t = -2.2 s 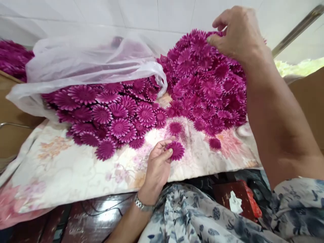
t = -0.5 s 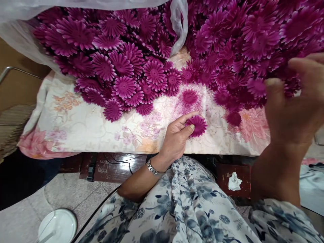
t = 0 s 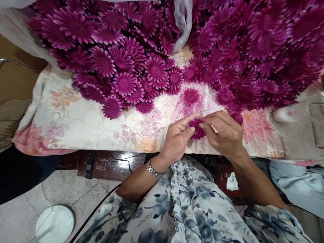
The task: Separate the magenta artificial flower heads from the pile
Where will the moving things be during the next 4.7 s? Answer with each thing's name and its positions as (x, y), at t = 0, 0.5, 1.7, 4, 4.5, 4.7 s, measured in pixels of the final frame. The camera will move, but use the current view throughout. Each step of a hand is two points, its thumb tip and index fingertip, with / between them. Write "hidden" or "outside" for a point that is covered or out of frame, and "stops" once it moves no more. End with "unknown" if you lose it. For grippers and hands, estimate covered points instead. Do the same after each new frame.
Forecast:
stack of magenta flower heads: (197, 129) (193, 126) (194, 123) (198, 126) (191, 123) (191, 124)
left hand: (202, 127)/(202, 114) (200, 125)/(201, 113) (195, 122)/(196, 120) (198, 121)/(197, 121) (193, 118)/(187, 127) (192, 117)/(188, 126)
right hand: (203, 122)/(201, 124) (194, 128)/(196, 128) (199, 124)/(203, 122) (252, 133)/(244, 125) (199, 141)/(196, 127) (200, 140)/(197, 127)

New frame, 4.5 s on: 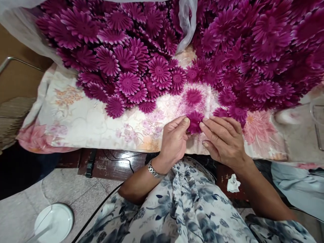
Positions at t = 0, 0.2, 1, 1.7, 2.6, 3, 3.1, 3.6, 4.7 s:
stack of magenta flower heads: (194, 123) (194, 124) (192, 129) (190, 127) (193, 128) (190, 128) (191, 128) (194, 130) (193, 131)
left hand: (196, 118)/(190, 127) (195, 117)/(191, 126) (197, 126)/(197, 125) (198, 124)/(197, 128) (197, 127)/(196, 132) (191, 125)/(191, 130) (192, 124)/(192, 131) (192, 127)/(191, 138) (191, 127)/(190, 136)
right hand: (202, 142)/(199, 127) (203, 141)/(200, 127) (195, 123)/(193, 125) (193, 126)/(193, 127) (195, 126)/(194, 128) (228, 107)/(229, 105) (227, 108)/(231, 101) (202, 123)/(201, 127) (206, 121)/(206, 124)

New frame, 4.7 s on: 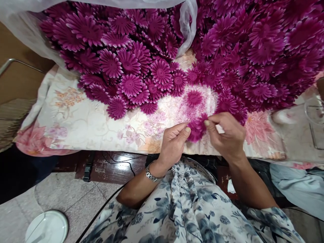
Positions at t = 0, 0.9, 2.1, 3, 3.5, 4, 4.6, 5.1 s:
magenta flower head: hidden hidden hidden hidden hidden (256, 95) (245, 98) (245, 98)
magenta flower head: hidden hidden hidden hidden hidden hidden (199, 128) (223, 117)
right hand: (207, 121)/(207, 124) (209, 120)/(209, 123) (252, 96)/(256, 89) (252, 94)/(266, 83) (200, 128)/(199, 130) (252, 96)/(261, 86) (206, 124)/(206, 127) (225, 115)/(223, 118)

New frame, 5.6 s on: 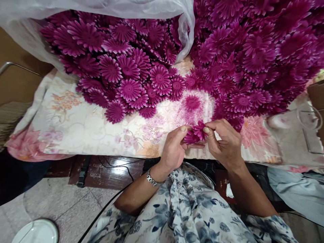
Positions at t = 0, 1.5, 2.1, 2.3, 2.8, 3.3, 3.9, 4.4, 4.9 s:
stack of magenta flower heads: (192, 136) (198, 132) (197, 134) (199, 134) (201, 135) (199, 135) (190, 132) (201, 132) (197, 132)
left hand: (189, 126)/(195, 131) (198, 128)/(198, 126) (195, 132)/(192, 133) (194, 132)/(194, 132) (201, 138)/(199, 135) (197, 135)/(193, 138) (191, 129)/(185, 129) (201, 130)/(196, 128) (199, 137)/(195, 127)
right hand: (205, 129)/(203, 131) (200, 132)/(202, 125) (197, 140)/(200, 122) (198, 141)/(197, 126) (201, 136)/(202, 139) (203, 132)/(205, 143) (258, 108)/(249, 110) (203, 136)/(205, 129) (198, 139)/(200, 134)

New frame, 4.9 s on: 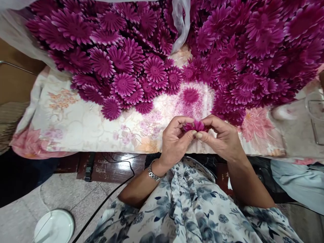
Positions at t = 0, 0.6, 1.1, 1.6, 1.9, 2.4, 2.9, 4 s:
stack of magenta flower heads: (194, 127) (194, 129) (192, 130) (186, 126) (191, 124) hidden hidden hidden
left hand: (197, 131)/(193, 121) (193, 127)/(191, 129) (191, 132)/(191, 132) (182, 123)/(179, 125) (190, 122)/(186, 122) (185, 124)/(190, 126) (154, 121)/(160, 120) unknown
right hand: (196, 134)/(198, 128) (204, 127)/(200, 122) (195, 133)/(197, 133) (238, 104)/(240, 102) (229, 104)/(231, 93) (271, 76)/(284, 57) (225, 88)/(221, 87) (154, 70)/(154, 68)

